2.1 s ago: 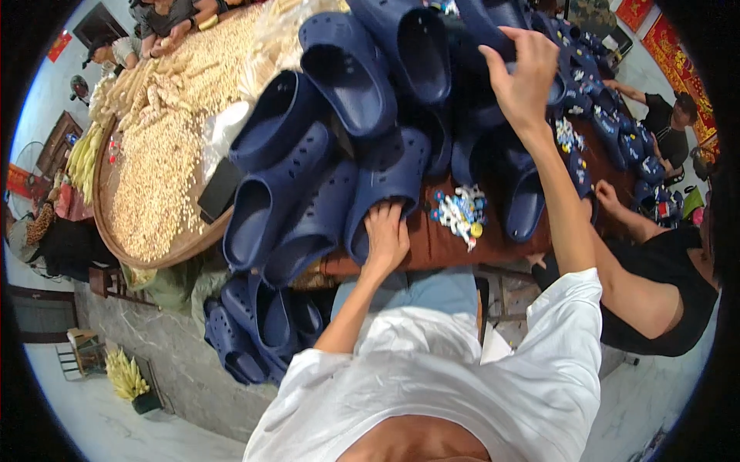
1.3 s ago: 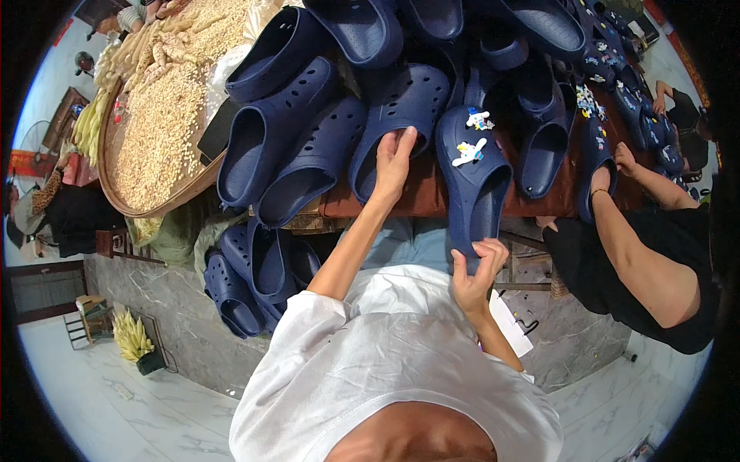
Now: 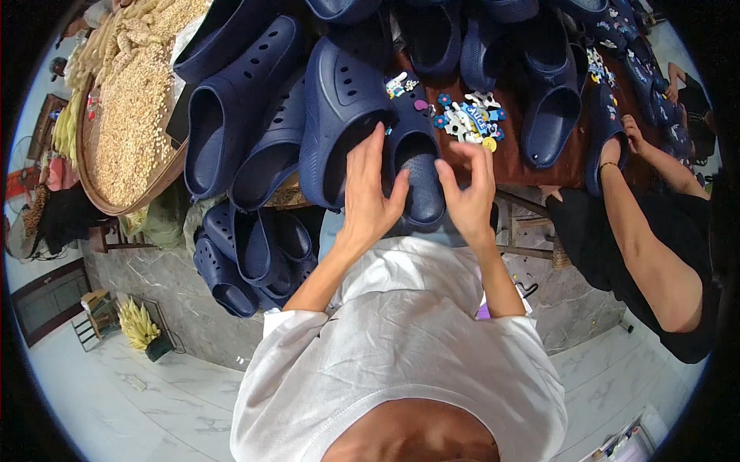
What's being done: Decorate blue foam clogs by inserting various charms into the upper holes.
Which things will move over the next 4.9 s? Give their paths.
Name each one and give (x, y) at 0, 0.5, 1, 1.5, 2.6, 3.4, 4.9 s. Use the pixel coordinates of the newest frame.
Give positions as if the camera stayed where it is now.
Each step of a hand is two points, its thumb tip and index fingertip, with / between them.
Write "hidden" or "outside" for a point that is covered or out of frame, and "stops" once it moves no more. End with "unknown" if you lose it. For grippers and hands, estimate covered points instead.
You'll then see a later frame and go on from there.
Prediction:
plain navy foam clog: (343, 121) (343, 110) (334, 129) (343, 132) (218, 259) (219, 249) (219, 249)
navy foam clog with white cartoon charms: (413, 150) (417, 152) (414, 158) hidden (404, 160) (401, 155) (390, 152)
small purple charm: (421, 105) (421, 105) (421, 105) (421, 105) (421, 105) (421, 105) (427, 121)
left hand: (399, 165)/(375, 121) (351, 124)/(349, 96) (371, 175)/(353, 131) (346, 238)/(361, 152) (224, 278)/(225, 282) (312, 223)/(302, 205) (409, 148)/(415, 151)
right hand: (439, 168)/(451, 153) (441, 157)/(443, 134) (425, 164)/(438, 131) (391, 234)/(382, 195) (433, 173)/(428, 161) (420, 166)/(436, 145) (426, 128)/(436, 132)

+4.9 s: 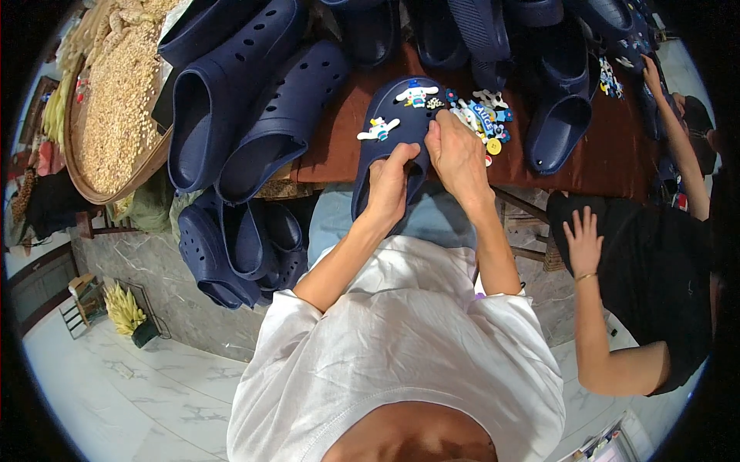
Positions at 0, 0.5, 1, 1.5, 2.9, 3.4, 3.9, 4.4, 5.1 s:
white and blue cartoon puppy charm: (416, 94) (416, 94) (416, 94) (407, 97) (467, 114) hidden hidden hidden hidden
small black and white charm: (435, 103) (435, 103) (435, 103) (435, 103) (435, 103) (444, 113) (453, 110) hidden hidden
white and blue cartoon puppy charm: (378, 128) (378, 128) (378, 128) (378, 128) (378, 128) (378, 128) (378, 128) (378, 128) (378, 151)
left hand: (412, 145)/(417, 149) (408, 138)/(414, 134) (398, 144)/(397, 142) (396, 151)/(404, 117) (397, 156)/(406, 128) (397, 158)/(409, 121) (393, 151)/(404, 117) (381, 147)/(388, 129) (400, 177)/(402, 160)
right hand: (431, 124)/(441, 129) (444, 129)/(444, 132) (474, 120)/(472, 113) (426, 112)/(439, 100) (441, 112)/(466, 112) (424, 109)/(447, 112) (450, 113)/(454, 111) (478, 111)/(476, 103) (393, 157)/(387, 142)

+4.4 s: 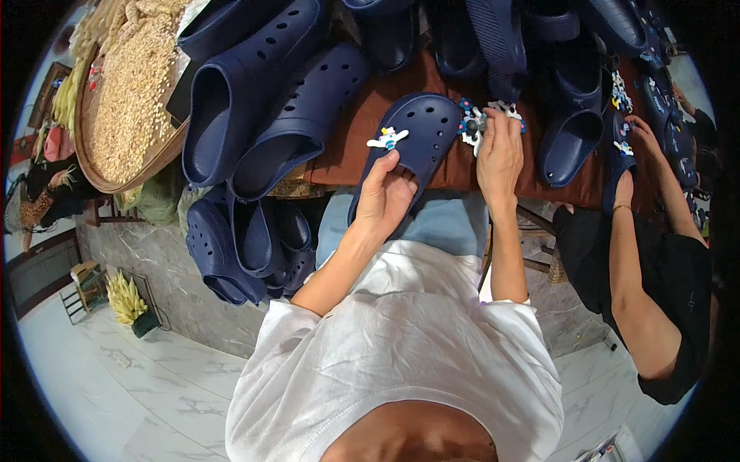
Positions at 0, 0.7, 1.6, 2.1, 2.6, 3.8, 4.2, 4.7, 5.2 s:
navy foam clog with white cartoon charms: (405, 159) (399, 166) (397, 166) (386, 170) (319, 248) (200, 267) (205, 271) stops
plain navy foam clog: (497, 37) (497, 37) (497, 37) (497, 37) (497, 37) (497, 37) (497, 37) outside outside
white and blue cartoon puppy charm: (387, 139) (393, 157) (403, 158) (472, 127) hidden hidden hidden hidden hidden
left hand: (394, 152)/(402, 135) (412, 182)/(414, 165) (414, 182)/(416, 164) (403, 165)/(415, 152) (334, 240)/(343, 220) (212, 248)/(213, 262) (224, 267)/(209, 261) (372, 120)/(374, 99) (359, 1)/(385, 11)
right hand: (490, 120)/(489, 112) (407, 162)/(401, 147) (398, 164)/(410, 147) (487, 115)/(486, 110) (477, 119)/(486, 102) (475, 150)/(478, 136) (477, 145)/(481, 132) (481, 67)/(521, 42) (478, 54)/(505, 44)

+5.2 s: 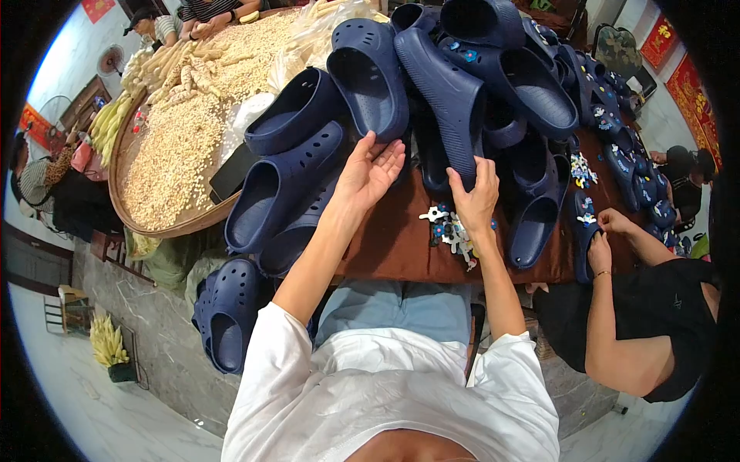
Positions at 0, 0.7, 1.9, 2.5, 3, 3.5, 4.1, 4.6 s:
plain navy foam clog: (445, 98) (457, 125) (219, 279) (210, 267) stops
navy foam clog with small colorful charms: (482, 21) (482, 21) (482, 21) (482, 21) (482, 21) (482, 21) (464, 16) (487, 27)
left hand: (370, 132)/(387, 139) (416, 179)/(397, 151) (215, 305)/(193, 285) (216, 290)/(188, 281) (216, 298)/(177, 291) (390, 260)/(402, 245) (396, 254)/(402, 241) (397, 254)/(403, 242)
right hand: (451, 170)/(471, 159) (443, 225)/(466, 215) (364, 317)/(358, 311) (372, 314)/(366, 308) (384, 306)/(379, 301) (460, 158)/(466, 145) (468, 33)/(495, 5) (509, 38)/(531, 16)

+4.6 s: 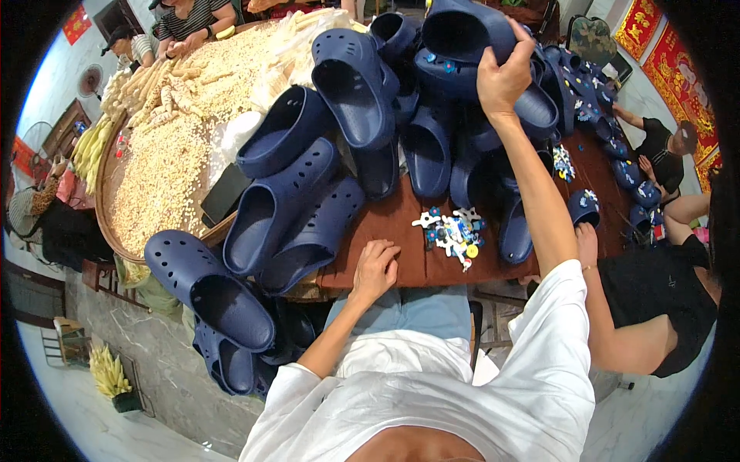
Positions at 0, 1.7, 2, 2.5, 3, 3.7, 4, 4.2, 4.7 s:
navy foam clog with small colorful charms: (468, 35) (398, 268) stops
round yellow charm: hidden (425, 249) (426, 246) (429, 241) (442, 229) hidden hidden hidden hidden
left hand: (392, 261)/(397, 249) (378, 270)/(387, 240) (396, 301)/(391, 277) (411, 256)/(409, 249) (411, 255)/(403, 247) (410, 255)/(401, 250) (410, 257)/(403, 253) (410, 258)/(408, 257) (419, 259)/(405, 253)
right hand: (490, 44)/(512, 22) (420, 256)/(436, 249) (416, 248)/(434, 245) (422, 241)/(432, 241) (437, 232)/(443, 223) (416, 264)/(429, 260) (423, 263)/(427, 262) (423, 261)/(426, 260) (443, 220)/(442, 216)

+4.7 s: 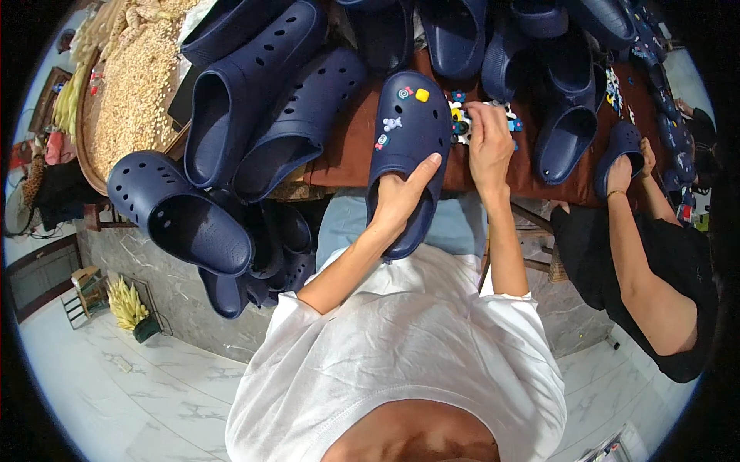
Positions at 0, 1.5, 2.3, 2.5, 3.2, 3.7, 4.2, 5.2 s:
navy foam clog with small colorful charms: (408, 159) (395, 161) (395, 160) (392, 160) (397, 161) (392, 160) (389, 159) (396, 157)
square yellow charm: (422, 95) (431, 103) hidden hidden (453, 104) (458, 112) hidden hidden
left hand: (436, 159)/(418, 147) (392, 140)/(411, 109) (398, 149)/(416, 113) (397, 151)/(415, 114) (384, 128)/(398, 121) (381, 129)/(392, 121) (381, 152)/(388, 140) (412, 173)/(413, 151)
right hand: (472, 112)/(470, 107) (423, 106)/(433, 103) (412, 104)/(409, 86) (408, 102)/(410, 92) (443, 95)/(445, 85) (401, 115)/(407, 110) (408, 113)/(406, 103) (467, 133)/(465, 122)

